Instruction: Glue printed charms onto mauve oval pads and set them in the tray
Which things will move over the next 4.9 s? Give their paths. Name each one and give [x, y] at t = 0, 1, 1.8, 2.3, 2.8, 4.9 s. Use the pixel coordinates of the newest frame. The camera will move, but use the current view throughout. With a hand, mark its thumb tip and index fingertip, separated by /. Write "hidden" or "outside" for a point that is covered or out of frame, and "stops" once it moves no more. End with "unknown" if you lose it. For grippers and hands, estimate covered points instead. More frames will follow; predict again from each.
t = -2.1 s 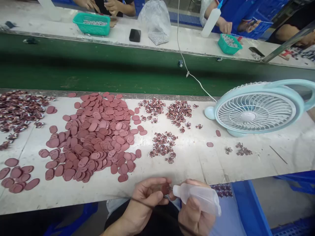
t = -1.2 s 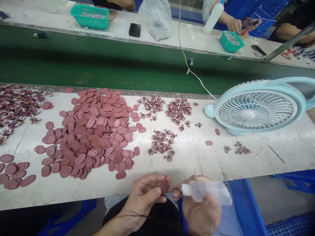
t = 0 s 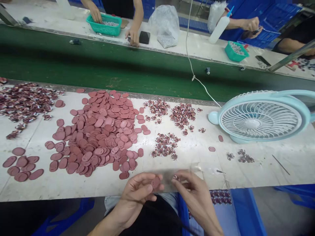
clear glue bottle: [203, 170] [203, 170] [203, 170] [203, 170] [203, 170] [204, 205]
mauve oval pad: [156, 183] [166, 192] [206, 199] [227, 217] [215, 212] hidden
printed charm: [175, 178] [169, 189] [212, 198] [226, 215] [214, 210] hidden
left hand: [154, 185]/[155, 178] [165, 197]/[165, 200] [144, 163]/[147, 156] [153, 170]/[148, 164] unknown
right hand: [174, 179]/[172, 178] [167, 192]/[169, 190] [219, 202]/[213, 195] [232, 219]/[229, 216] [219, 211]/[218, 210] [196, 203]/[197, 189]

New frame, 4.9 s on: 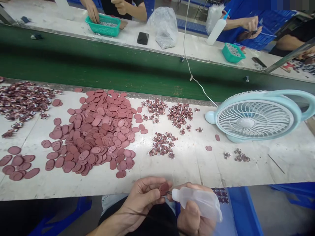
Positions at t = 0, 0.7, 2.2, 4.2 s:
clear glue bottle: [198, 201] [207, 195] [202, 168] [202, 168]
mauve oval pad: [164, 189] [164, 188] [160, 187] [206, 218]
printed charm: hidden hidden [163, 184] [206, 216]
left hand: [162, 191]/[165, 181] [162, 187]/[165, 180] [159, 191]/[157, 180] [153, 176]/[149, 166]
right hand: [190, 199]/[192, 186] [205, 192]/[193, 181] [163, 191]/[162, 184] [211, 215]/[211, 214]

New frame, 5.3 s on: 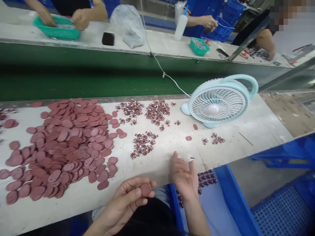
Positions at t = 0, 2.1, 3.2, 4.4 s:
clear glue bottle: [183, 158] [177, 188] [175, 157] [175, 157]
mauve oval pad: [146, 189] [144, 189] [114, 186] [126, 185]
small bunch of printed charms: hidden hidden [140, 152] [145, 166]
left hand: [144, 187]/[148, 181] [143, 187]/[146, 182] [111, 182]/[115, 176] [123, 183]/[125, 179]
right hand: [192, 159]/[176, 155] [167, 189]/[165, 178] [134, 170]/[129, 157] [163, 168]/[158, 165]

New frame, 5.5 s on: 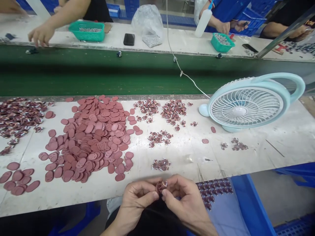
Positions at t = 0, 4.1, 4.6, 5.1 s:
clear glue bottle: [194, 159] [194, 159] [194, 159] [192, 169]
mauve oval pad: hidden [144, 152] [145, 160] [147, 174]
left hand: [157, 194]/[156, 194] [144, 155]/[144, 155] [146, 155]/[148, 157] [145, 172]/[148, 167]
right hand: [162, 190]/[162, 189] [202, 176]/[196, 174] [208, 163]/[192, 158] [200, 165]/[186, 162]

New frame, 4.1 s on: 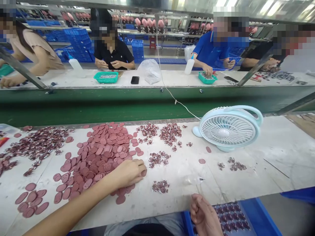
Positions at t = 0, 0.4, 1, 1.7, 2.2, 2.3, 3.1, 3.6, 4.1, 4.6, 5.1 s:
clear glue bottle: [192, 180] [192, 180] [185, 188] [182, 195] [179, 203] [178, 205] [186, 188] [189, 181] stops
mauve oval pad: [144, 172] [144, 180] [145, 193] [153, 202] [154, 202] [153, 203] [153, 203] [149, 200] [138, 195] [138, 196] [143, 201]
printed charm: hidden hidden hidden hidden hidden hidden hidden hidden hidden [168, 187] [165, 200]
left hand: [143, 175]/[144, 175] [146, 175]/[147, 177] [143, 191]/[146, 187] [153, 207]/[154, 197] [151, 203]/[155, 196] [152, 202]/[156, 195] [151, 201]/[155, 196] [147, 199]/[149, 193] [135, 195]/[139, 189] [136, 195]/[140, 189] [141, 203]/[143, 196]
right hand: [198, 197]/[193, 196] [202, 182]/[188, 178] [191, 183]/[180, 181] [178, 196]/[175, 187] unknown

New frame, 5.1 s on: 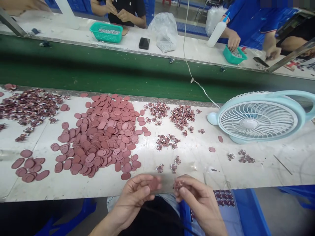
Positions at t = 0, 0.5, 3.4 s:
mauve oval pad: [153, 184] [161, 191] [239, 216]
printed charm: [178, 186] [164, 189] [238, 215]
left hand: [151, 186]/[152, 178] [162, 196]/[159, 195] [152, 180]/[149, 176]
right hand: [179, 187]/[175, 181] [165, 196]/[162, 190] [239, 209]/[235, 208]

